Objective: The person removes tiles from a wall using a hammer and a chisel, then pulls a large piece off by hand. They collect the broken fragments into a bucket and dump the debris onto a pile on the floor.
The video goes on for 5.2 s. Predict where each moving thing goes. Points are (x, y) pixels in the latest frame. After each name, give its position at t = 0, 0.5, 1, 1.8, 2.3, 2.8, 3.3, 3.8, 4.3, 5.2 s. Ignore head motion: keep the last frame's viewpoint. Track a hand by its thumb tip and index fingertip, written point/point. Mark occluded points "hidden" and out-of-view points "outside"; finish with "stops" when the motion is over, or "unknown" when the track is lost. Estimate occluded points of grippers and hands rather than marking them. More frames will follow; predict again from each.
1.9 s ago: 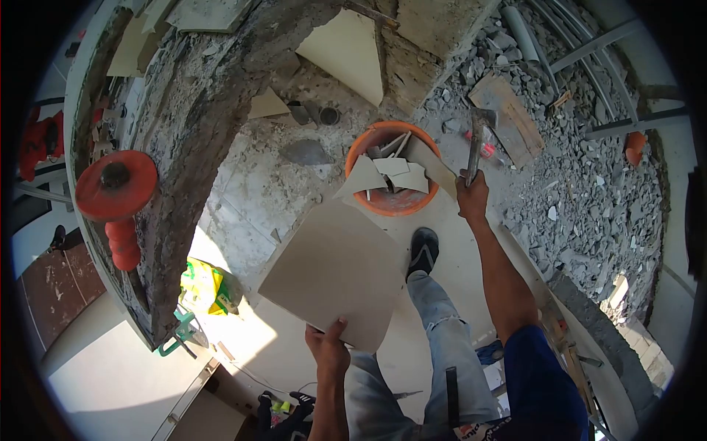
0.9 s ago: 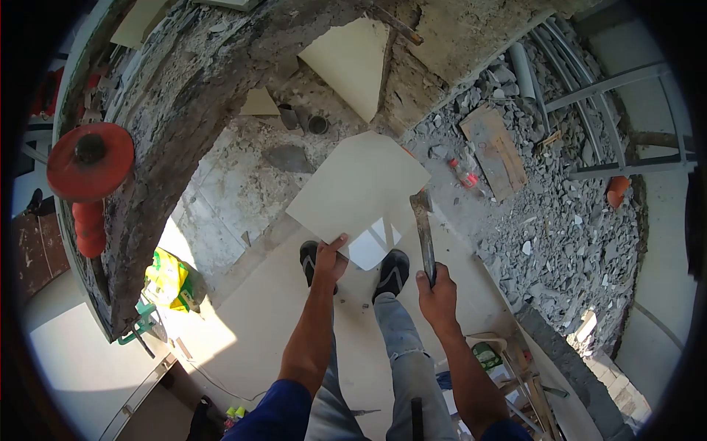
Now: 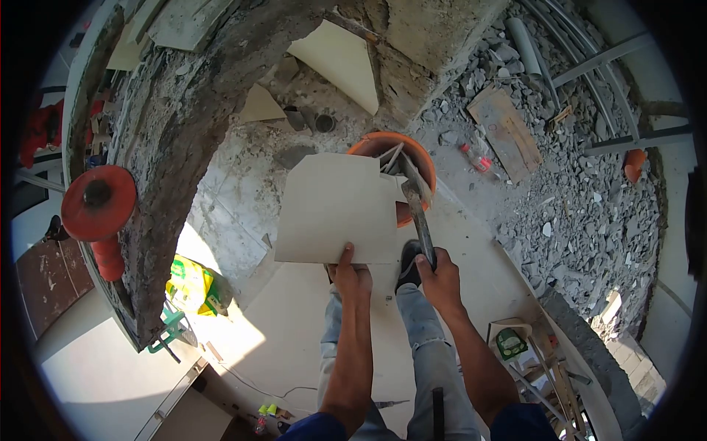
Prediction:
metal hammer: (420, 223) (404, 212) (429, 216) (414, 227) (402, 199) (396, 196) (440, 266) (437, 321) (372, 365) (417, 297)
large beige tile: (337, 209) (346, 208) (340, 211) (338, 225) (347, 205) (358, 205) (384, 177) (389, 182) stops
left hand: (352, 245)/(336, 236) (367, 238)/(356, 229) (375, 240)/(370, 231) (352, 274)/(346, 261) (357, 240)/(353, 230) (376, 223)/(374, 212) (389, 203)/(384, 201) (319, 321)/(312, 309) (269, 332)/(266, 322) (270, 152)/(264, 128)
right hand: (421, 257)/(428, 257) (418, 249)/(428, 241) (426, 248)/(438, 247) (413, 266)/(425, 261) (400, 230)/(408, 234) (400, 230)/(409, 231) (431, 295)/(433, 297) (426, 338)/(423, 345) (363, 371)/(359, 373) (378, 311)/(386, 306)

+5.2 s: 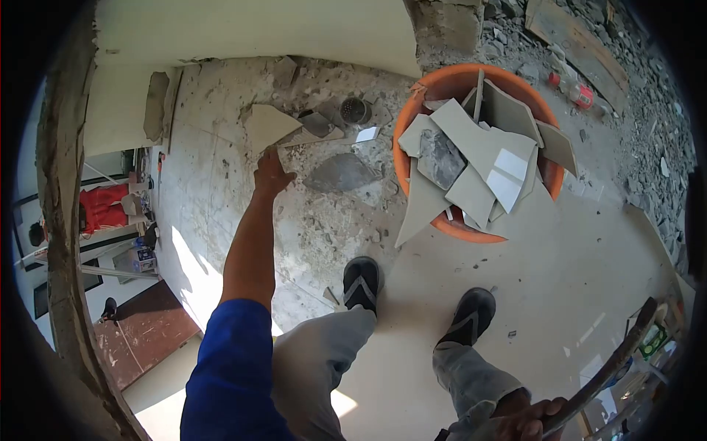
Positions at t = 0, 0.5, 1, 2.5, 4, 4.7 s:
metal hammer: (608, 369) (607, 314) (586, 343) outside (555, 419) (550, 384)
pointed beige tile pieces: (271, 127) (271, 127) (268, 120) (251, 141) (514, 196) (514, 196)
left hand: (294, 176)/(273, 147) (294, 148)/(283, 113) (282, 134)/(281, 114) (212, 144)/(213, 111) (299, 94)/(284, 90) (259, 87)/(267, 89)
right hand: (533, 422)/(546, 403) (581, 337)/(587, 318) (557, 357)/(569, 338) outside/(556, 437) (503, 427)/(535, 408) (522, 389)/(547, 374)

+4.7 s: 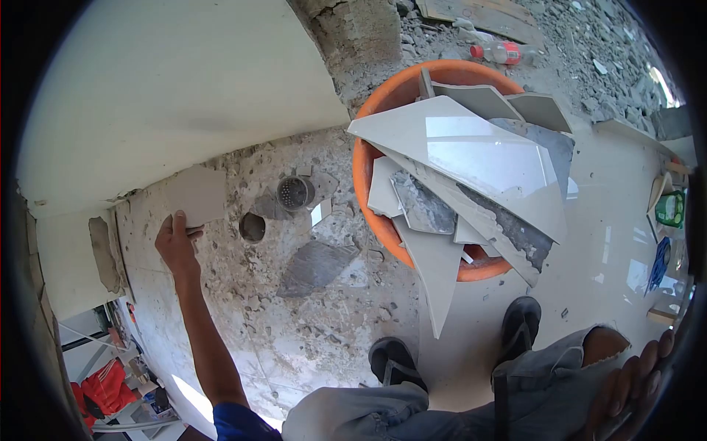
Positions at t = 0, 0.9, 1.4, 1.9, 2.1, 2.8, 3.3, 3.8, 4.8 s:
small angular beige tile piece: (197, 195) (495, 134) (495, 134) (495, 134) (495, 134) (495, 134) (495, 134) (495, 134) hidden
gray leaf-shaped tile piece: (317, 268) (322, 261) (285, 284) (466, 229) stops
small narrow tile shards: (320, 213) (320, 213) (320, 213) (320, 213) (320, 213) (306, 232) (328, 221) (330, 230) (527, 142)
left hand: (179, 208)/(189, 208) (316, 280)/(289, 257) (273, 310)/(249, 307) (428, 181)/(407, 116) (259, 189)/(238, 166) (298, 251)/(288, 232) (325, 240)/(309, 220) (328, 254)/(316, 237) (613, 227)/(614, 171)

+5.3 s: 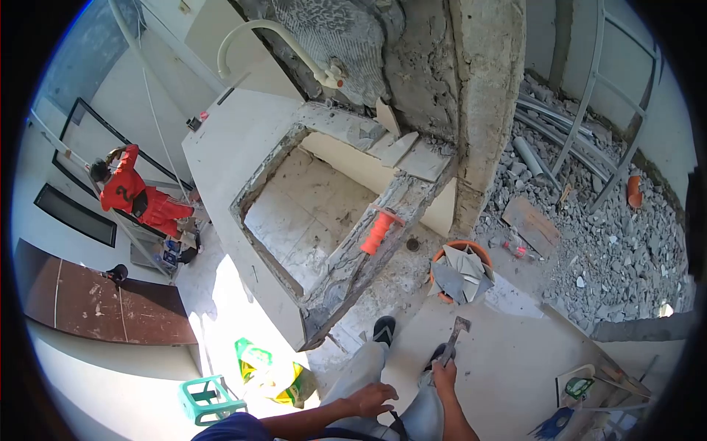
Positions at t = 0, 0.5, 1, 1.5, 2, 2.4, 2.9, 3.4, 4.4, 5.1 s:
metal hammer: (452, 343) (437, 334) (455, 350) (389, 145) (409, 158) (495, 252) (521, 315) (534, 348) (514, 340) (514, 272)
bunch of ribbed tile fragments: (370, 135) (370, 135) (368, 133) (367, 127) (381, 134) (380, 141) (397, 155) (508, 220) (473, 266) (471, 268)
left hand: (392, 404)/(396, 395) (339, 181)/(332, 182) (361, 137)/(359, 148) (357, 128)/(356, 131) (366, 130)/(364, 132) (368, 135)/(364, 147) (387, 152)/(385, 162) (493, 231)/(492, 210) (458, 242)/(453, 238) (443, 245)/(439, 256)
right hand: (435, 362)/(437, 360) (428, 373)/(437, 370) (443, 393)/(449, 398) (399, 195)/(413, 201) (411, 208)/(424, 217) (476, 309)/(480, 318) (494, 359)/(494, 366) (509, 380)/(505, 389) (495, 352)/(493, 361) (499, 276)/(492, 279)

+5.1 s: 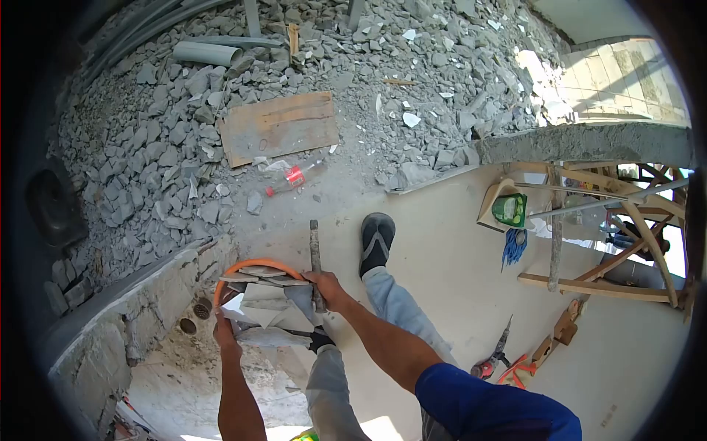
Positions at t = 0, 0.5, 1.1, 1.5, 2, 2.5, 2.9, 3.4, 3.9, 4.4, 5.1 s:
metal hammer: (316, 260) (384, 216) (541, 62) (529, 43) (532, 61) (539, 98) (566, 108) (531, 104) (492, 103) stops
orange bucket: (265, 302) (318, 269) (492, 29) (488, 3) (504, 23) (520, 62) (526, 75) (517, 69) (522, 71) (546, 94) (553, 94)
gray leaf-shaped tile piece: (271, 337) (321, 322) (492, 37) outside (501, 14) (516, 52) hidden hidden hidden hidden hidden
bunch of ribbed tile fragments: (266, 301) (329, 255) (512, 28) (504, 6) (514, 27) (529, 69) hidden hidden hidden hidden hidden
left hand: (215, 310)/(228, 313) (257, 267)/(270, 283) outside outside outside (517, 41)/(512, 41) (528, 55)/(523, 58) (521, 50)/(514, 61) (531, 58)/(528, 67) (557, 77)/(552, 88) (562, 79)/(555, 85)
right hand: (305, 272)/(302, 279) (381, 221)/(375, 235) (541, 49)/(532, 53) (528, 30)/(520, 32) (532, 50)/(525, 50) (540, 88)/(533, 89) (563, 94)/(560, 99) (518, 90)/(519, 100) (534, 96)/(523, 90) (562, 112)/(552, 108) (571, 110)/(559, 107)

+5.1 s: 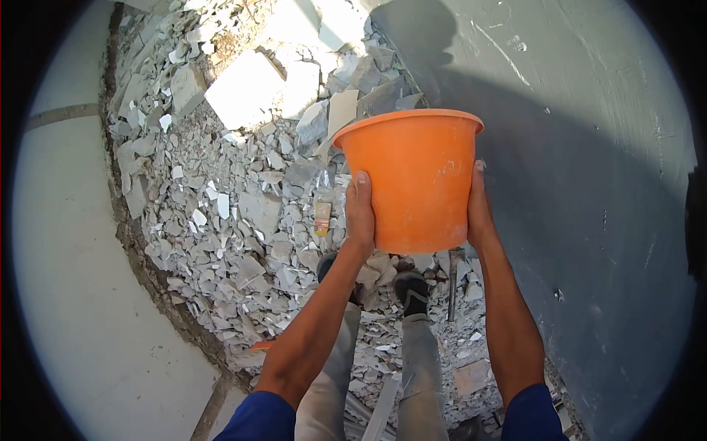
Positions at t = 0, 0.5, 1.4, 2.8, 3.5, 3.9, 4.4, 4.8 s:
metal hammer: (452, 284) (452, 284) (437, 272) (337, 135) (361, 118) (349, 145) (355, 144) (342, 163)
orange bucket: (413, 179) (346, 280) (285, 255) (268, 309) (264, 313) (265, 313) (269, 318) (264, 318)
left hand: (360, 173)/(382, 176) (296, 285)/(318, 277) (258, 267)/(251, 258) (252, 338)/(239, 330) (249, 344)/(235, 333) (249, 345)/(236, 334) (254, 350)/(240, 338) (250, 352)/(235, 339)
right hand: (479, 164)/(452, 172) (398, 266)/(389, 269) (434, 290)/(441, 292) (335, 143)/(352, 144) (359, 133)/(373, 135) (348, 156)/(361, 164) (342, 174)/(358, 175) (334, 186)/(349, 187)

